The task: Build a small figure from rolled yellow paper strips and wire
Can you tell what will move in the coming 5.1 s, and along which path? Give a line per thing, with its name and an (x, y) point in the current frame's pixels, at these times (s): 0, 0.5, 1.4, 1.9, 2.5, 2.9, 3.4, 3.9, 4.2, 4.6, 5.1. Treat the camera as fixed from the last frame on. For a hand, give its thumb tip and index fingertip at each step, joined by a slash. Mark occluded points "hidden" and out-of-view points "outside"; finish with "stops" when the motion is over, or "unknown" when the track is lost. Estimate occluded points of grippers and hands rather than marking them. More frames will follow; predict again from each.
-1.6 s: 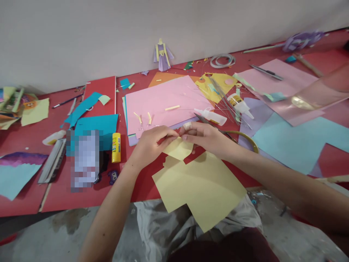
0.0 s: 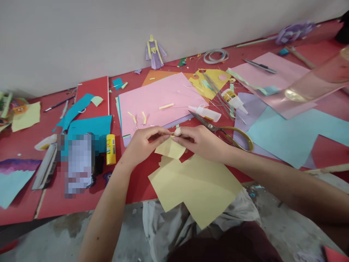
small yellow paper piece: (171, 148) (173, 147) (174, 148) (173, 155) (174, 145) (172, 144) (173, 143) (171, 146) (171, 145) stops
left hand: (170, 136)/(172, 135) (168, 138)/(171, 137) (169, 137)/(170, 137) (168, 143)/(174, 143) (168, 136)/(174, 134) (170, 133)/(171, 132) (166, 133)/(173, 133) (171, 135)/(172, 134) (170, 132)/(171, 132) (170, 132)/(170, 130) (167, 134)/(173, 133)
right hand: (174, 139)/(181, 145) (174, 137)/(175, 138) (177, 138)/(178, 140) (176, 146)/(174, 147) (175, 132)/(176, 133) (177, 135)/(176, 136) (174, 130)/(175, 134) (175, 136)/(175, 137) (174, 134)/(176, 132) (177, 130)/(176, 130) (176, 132)/(176, 130)

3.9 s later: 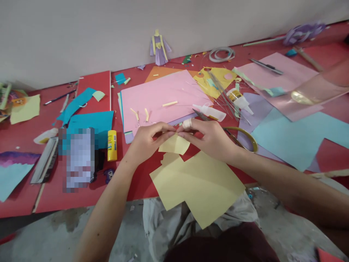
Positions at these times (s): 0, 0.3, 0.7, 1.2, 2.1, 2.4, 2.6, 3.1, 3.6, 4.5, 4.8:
small yellow paper piece: (174, 144) (175, 143) (176, 140) (176, 140) (175, 142) (175, 141) (175, 141) (176, 138) (174, 136) (175, 139) (174, 140)
right hand: (179, 134)/(179, 135) (179, 132)/(181, 130) (182, 128)/(180, 128) (181, 129)/(181, 128) (181, 131)/(177, 131) (180, 131)/(178, 130) (181, 132)/(179, 131) (179, 129)/(178, 128) (179, 127)/(178, 129) (178, 134)/(177, 134) (178, 134)/(177, 133)

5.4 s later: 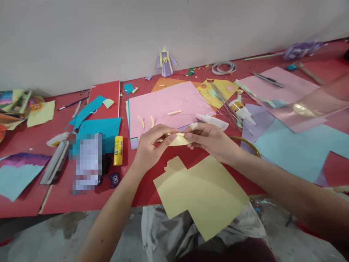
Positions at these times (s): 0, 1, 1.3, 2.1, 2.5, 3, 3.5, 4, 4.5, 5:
small yellow paper piece: (179, 140) (178, 137) (182, 136) (189, 143) (189, 150) (189, 150) (188, 150) (184, 154) stops
left hand: (176, 135)/(182, 133) (175, 135)/(179, 133) (175, 133)/(179, 134) (183, 147)/(184, 146) (183, 147)/(184, 146) (184, 146)/(184, 145) (183, 146)/(184, 146) (182, 147)/(183, 149) (181, 149)/(183, 148) (181, 149)/(181, 151)
right hand: (185, 137)/(184, 135) (182, 136)/(181, 135) (183, 136)/(181, 135) (185, 148)/(184, 145) (185, 153)/(182, 150) (184, 153)/(181, 151) (185, 152)/(180, 151) (183, 155)/(178, 153) stops

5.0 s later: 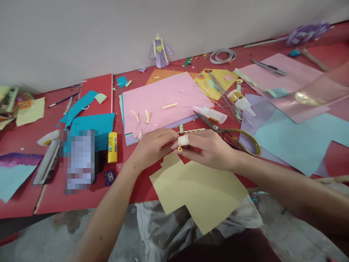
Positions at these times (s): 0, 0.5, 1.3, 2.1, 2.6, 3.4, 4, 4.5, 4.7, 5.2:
small yellow paper piece: (180, 149) (180, 151) (179, 152) (179, 153) (179, 153) (182, 135) (182, 130) (178, 130) (178, 129) (178, 127)
left hand: (177, 144)/(178, 145) (176, 144)/(178, 143) (174, 144)/(180, 142) (169, 143)/(175, 143) (170, 143)/(175, 144) (180, 142)/(170, 144) (176, 140)/(169, 142) (175, 136)/(167, 140) (173, 134)/(168, 139) (171, 131)/(172, 133)
right hand: (178, 150)/(175, 150) (178, 151)/(173, 151) (178, 153)/(174, 153) (179, 153)/(173, 153) (179, 153)/(174, 154) (189, 130)/(179, 135) (188, 117)/(182, 132) (185, 120)/(181, 128) (184, 122)/(179, 127) (184, 125)/(180, 126)

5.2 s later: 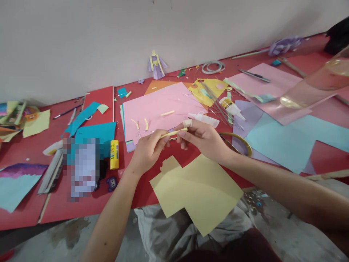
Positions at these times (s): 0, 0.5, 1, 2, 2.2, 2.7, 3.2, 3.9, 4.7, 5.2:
small yellow paper piece: (174, 133) (174, 134) (177, 137) (178, 141) (177, 135) (174, 136) (174, 140) (177, 147) (174, 146) (173, 146)
left hand: (168, 137)/(169, 139) (170, 138)/(173, 136) (174, 142)/(176, 142) (172, 142)/(176, 142) (173, 141)/(176, 136) (169, 138)/(172, 133) (171, 139)/(173, 136) (174, 141)/(173, 139) stops
right hand: (179, 131)/(176, 133) (180, 131)/(176, 131) (178, 137)/(174, 136) (179, 142)/(175, 139) (181, 131)/(179, 132) (177, 131)/(178, 132) (175, 133)/(178, 138) (175, 137)/(181, 144) (175, 139)/(176, 143) (175, 137)/(177, 137)

